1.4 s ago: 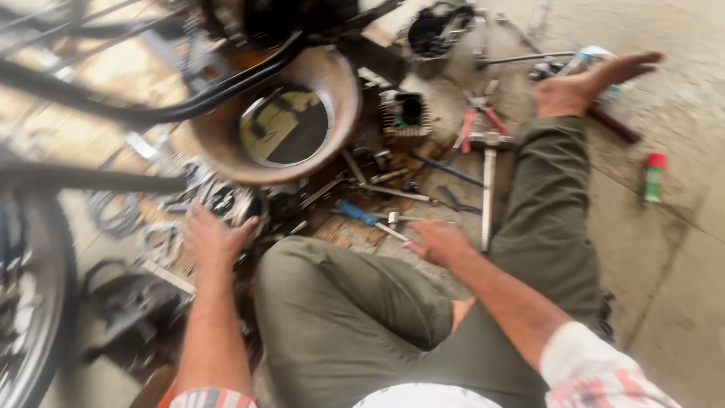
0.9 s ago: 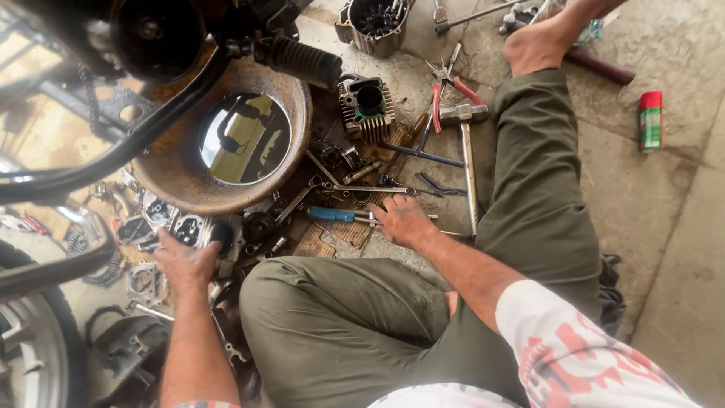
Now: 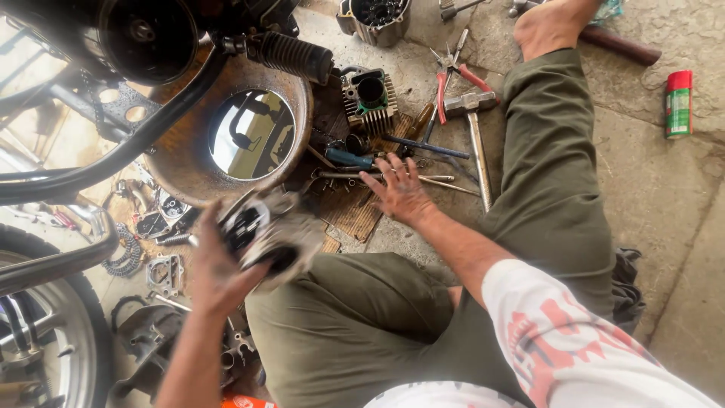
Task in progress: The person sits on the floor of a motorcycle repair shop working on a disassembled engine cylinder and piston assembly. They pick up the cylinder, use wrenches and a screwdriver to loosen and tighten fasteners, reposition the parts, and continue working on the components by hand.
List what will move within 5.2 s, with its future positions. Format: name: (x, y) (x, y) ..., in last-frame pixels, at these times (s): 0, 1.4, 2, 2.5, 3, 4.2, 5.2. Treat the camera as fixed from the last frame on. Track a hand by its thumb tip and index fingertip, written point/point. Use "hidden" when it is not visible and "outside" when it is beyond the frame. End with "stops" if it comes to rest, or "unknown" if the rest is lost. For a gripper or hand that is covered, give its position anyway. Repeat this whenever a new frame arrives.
finned metal cylinder head: (272, 236) (349, 201) (350, 192) (344, 196) (342, 203) stops
thin T-handle socket wrench: (436, 182) (446, 164) (392, 170) stops
slim steel spanner: (391, 177) (416, 160) (423, 155) stops
left hand: (274, 265)/(217, 201) (347, 233)/(334, 181) (371, 223)/(322, 167) (341, 199)/(315, 168) (319, 215)/(312, 207) (205, 275)/(196, 273) (152, 312)/(144, 310)
right hand: (374, 205)/(363, 173) (407, 173)/(383, 142) (437, 166)/(439, 128) (436, 182)/(435, 156) (431, 183)/(431, 164) (445, 171)/(443, 152) (452, 167)/(448, 150)

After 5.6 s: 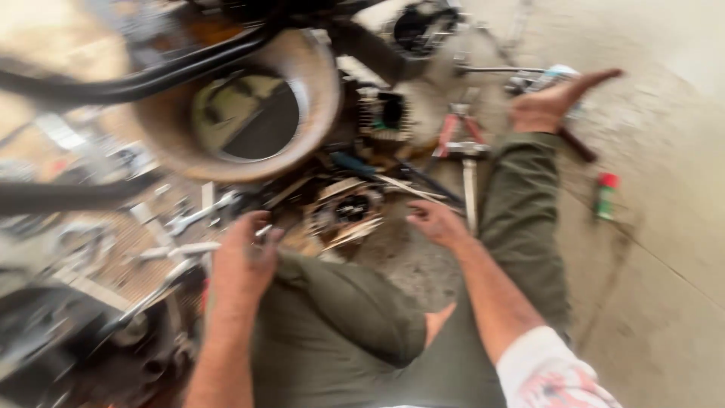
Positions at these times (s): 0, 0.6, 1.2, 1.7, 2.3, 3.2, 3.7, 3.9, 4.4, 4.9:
finned metal cylinder head: (344, 213) (344, 213) (344, 213) (344, 213) (374, 201) (365, 205) stops
long offset ring wrench: (289, 190) (289, 190) (293, 192) (407, 241) (431, 233) (430, 236) (428, 234) (432, 236) (429, 234) (423, 234)
left hand: (275, 227)/(263, 213) (254, 222)/(241, 212) (245, 219)/(242, 215) (382, 291)/(393, 292) (396, 231)/(374, 163) (388, 234)/(398, 184) (388, 232)/(395, 184) (389, 232)/(398, 182) (390, 230)/(399, 173) (391, 232)/(399, 180)
right hand: (412, 217)/(414, 202) (437, 209)/(438, 194) (440, 209)/(441, 195) (424, 210)/(405, 203) (422, 226)/(426, 203) (416, 232)/(416, 201) (417, 229)/(427, 192) (438, 202)/(465, 156) (415, 231)/(422, 202) (405, 232)/(404, 229)

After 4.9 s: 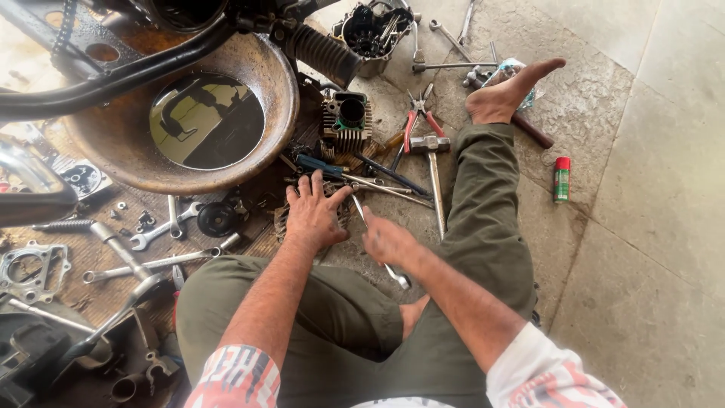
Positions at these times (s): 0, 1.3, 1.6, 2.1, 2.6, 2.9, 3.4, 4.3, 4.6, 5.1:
long offset ring wrench: (376, 239) (391, 255) (391, 255) (391, 255) (391, 255) (411, 192) (406, 244) (379, 240) (388, 246) (369, 246)
left hand: (345, 238)/(348, 187) (338, 236)/(345, 189) (338, 237)/(345, 190) (349, 214)/(347, 173) (342, 225)/(348, 176) (345, 237)/(349, 186) (345, 239)/(337, 173) (344, 233)/(336, 178) (354, 233)/(341, 178) (359, 229)/(344, 173)
right hand: (359, 239)/(358, 236) (393, 193)/(468, 71) (343, 243)/(364, 167) (321, 214)/(364, 67) (398, 256)/(399, 209) (372, 213)/(373, 176) (363, 197)/(359, 185) (360, 200)/(361, 182) (362, 191)/(371, 197) (366, 184)/(368, 190)

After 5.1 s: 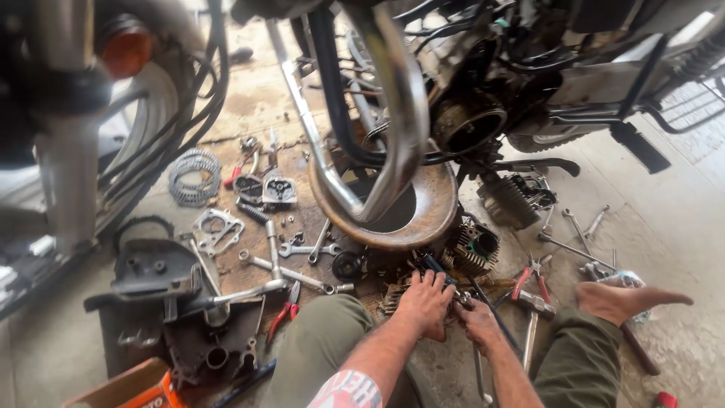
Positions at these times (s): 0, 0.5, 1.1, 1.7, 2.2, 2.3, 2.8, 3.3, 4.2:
long offset ring wrench: (476, 351) (469, 341) (473, 335) (500, 335) (497, 336) (494, 336) (496, 334) (480, 335) (473, 338)
left hand: (439, 337)/(448, 283) (439, 335)/(452, 280) (433, 335)/(448, 280) (428, 332)/(445, 274) (427, 333)/(444, 273) (426, 334)/(443, 274) (425, 333)/(443, 274) (427, 336)/(442, 275) (444, 342)/(455, 277)
right hand: (453, 303)/(451, 309) (457, 301)/(455, 308) (444, 304)/(444, 307) (438, 306)/(439, 288) (439, 306)/(442, 288) (440, 308)/(441, 292) (444, 308)/(438, 291) (440, 307)/(440, 303) (462, 304)/(459, 292)

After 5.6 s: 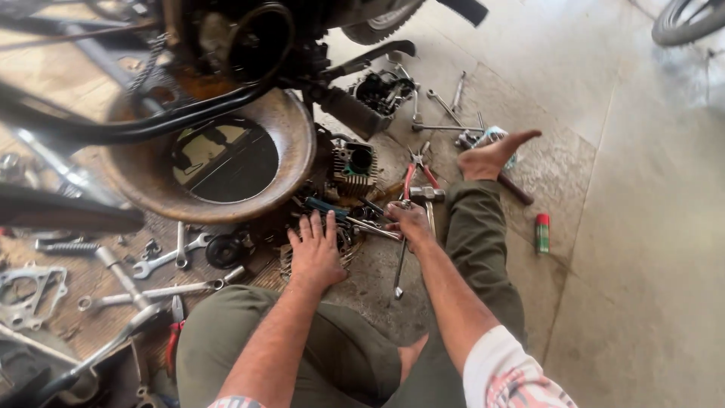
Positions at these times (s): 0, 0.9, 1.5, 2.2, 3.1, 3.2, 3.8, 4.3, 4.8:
finned metal cylinder head: (317, 252) (329, 269) (333, 261) (317, 250) (312, 257) (321, 261) (317, 256) (311, 258) (309, 258)
long offset ring wrench: (402, 250) (426, 267) (415, 271) (415, 272) (410, 284) (408, 283) (387, 272) (369, 282) (366, 267)
left hand: (341, 271)/(329, 211) (303, 283)/(353, 273) (370, 267)/(307, 237) (323, 281)/(319, 225) (315, 291)/(312, 232) (323, 297)/(325, 237) (327, 289)/(319, 234) (327, 283)/(318, 232) (327, 284)/(325, 231)
right hand: (391, 206)/(391, 207) (426, 222)/(423, 223) (399, 229)/(397, 230) (406, 224)/(408, 227) (394, 225)/(393, 229) (393, 225)/(391, 228) (357, 241)/(355, 231) (335, 246)/(334, 236) (336, 245)/(332, 231)

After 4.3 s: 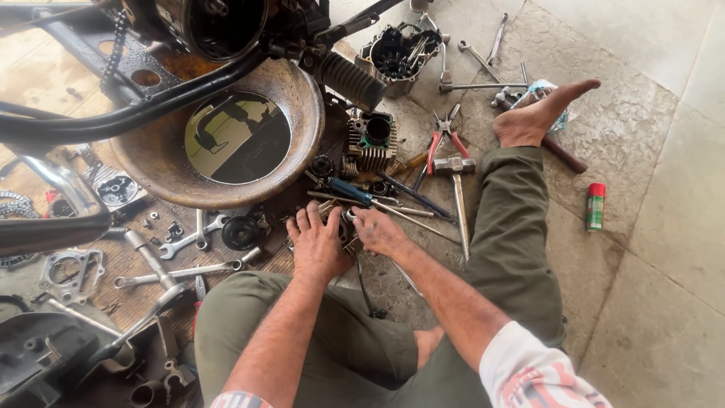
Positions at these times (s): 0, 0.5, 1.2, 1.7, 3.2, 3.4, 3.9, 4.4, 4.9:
finned metal cylinder head: (328, 232) (326, 233) (326, 233) (330, 233) (325, 236) (312, 229) (322, 230) stops
long offset ring wrench: (389, 257) (386, 242) (381, 245) (390, 247) (382, 256) (380, 256) (377, 258) (377, 258) (397, 238)
left hand: (346, 258)/(335, 206) (345, 259)/(343, 206) (345, 256)/(353, 201) stops
right hand: (354, 221)/(354, 209) (355, 219)/(352, 204) (354, 220)/(356, 213) (379, 258)/(380, 222) (357, 273)/(370, 229) (335, 266)/(334, 218) (379, 251)/(379, 187) (354, 318)/(394, 232) (380, 241)/(383, 207)

